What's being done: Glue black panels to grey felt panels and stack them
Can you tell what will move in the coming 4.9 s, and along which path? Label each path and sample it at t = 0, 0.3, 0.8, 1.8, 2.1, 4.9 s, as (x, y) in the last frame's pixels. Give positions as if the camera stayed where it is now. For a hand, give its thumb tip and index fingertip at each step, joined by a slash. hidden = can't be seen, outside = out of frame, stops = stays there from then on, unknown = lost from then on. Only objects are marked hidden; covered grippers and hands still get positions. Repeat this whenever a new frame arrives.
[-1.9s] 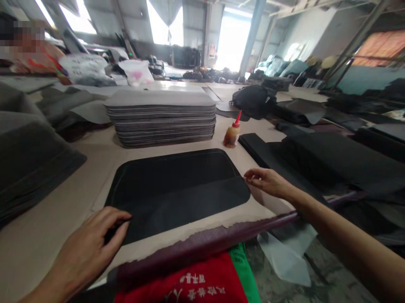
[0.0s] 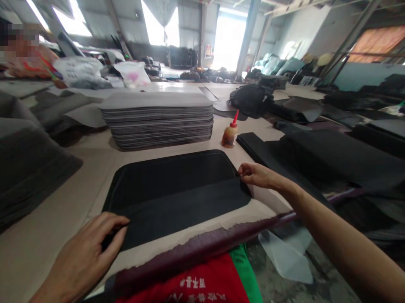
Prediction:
black fabric strip: (178, 211) (178, 212) (178, 211) (179, 222) stops
left hand: (126, 229)/(126, 224) (127, 228)/(127, 224) (126, 229)/(126, 224) (165, 248)/(169, 211) (168, 263)/(175, 215) unknown
right hand: (244, 181)/(239, 176) (244, 180)/(238, 176) (248, 175)/(242, 168) (181, 246)/(182, 204) (190, 247)/(196, 201) unknown

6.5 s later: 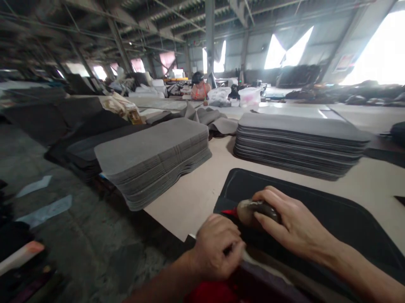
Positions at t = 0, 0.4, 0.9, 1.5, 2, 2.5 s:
left hand: (241, 240)/(241, 244) (224, 221)/(227, 211) stops
right hand: (261, 211)/(254, 207) (261, 213)/(253, 209) (266, 211)/(258, 206) (267, 212)/(260, 206) (256, 210)/(250, 203) (268, 211)/(264, 205)

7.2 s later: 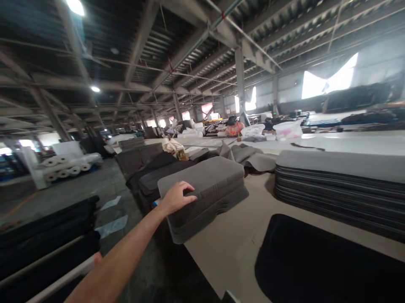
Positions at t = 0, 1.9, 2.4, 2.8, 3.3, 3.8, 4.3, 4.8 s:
grey speckled felt panel: (204, 175) (204, 203) (224, 219) (374, 302) outside outside outside outside
left hand: (195, 197)/(194, 192) (161, 203)/(160, 207) (164, 205)/(161, 202) (248, 222)/(244, 219) (278, 233)/(270, 230) (275, 236)/(266, 231) stops

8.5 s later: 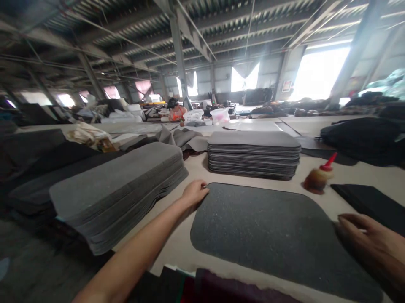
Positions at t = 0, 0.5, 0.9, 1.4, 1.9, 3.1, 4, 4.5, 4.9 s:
left hand: (209, 189)/(206, 187) (212, 186)/(206, 188) (214, 183)/(211, 183) (212, 184)/(209, 184) (212, 184)/(209, 185) (215, 171)/(215, 172) (211, 182)/(210, 178) (210, 182)/(208, 178) (206, 181)/(209, 174)

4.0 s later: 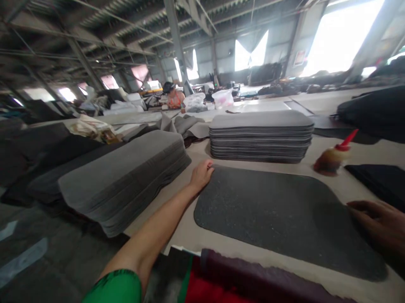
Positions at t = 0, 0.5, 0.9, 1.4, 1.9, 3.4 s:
grey speckled felt panel: (275, 215) (275, 213) (272, 211) (270, 207) stops
left hand: (213, 168)/(212, 165) (213, 168)/(211, 164) (208, 168)/(211, 161) (272, 259)/(279, 223) (260, 214)/(250, 189) (250, 215)/(246, 192)

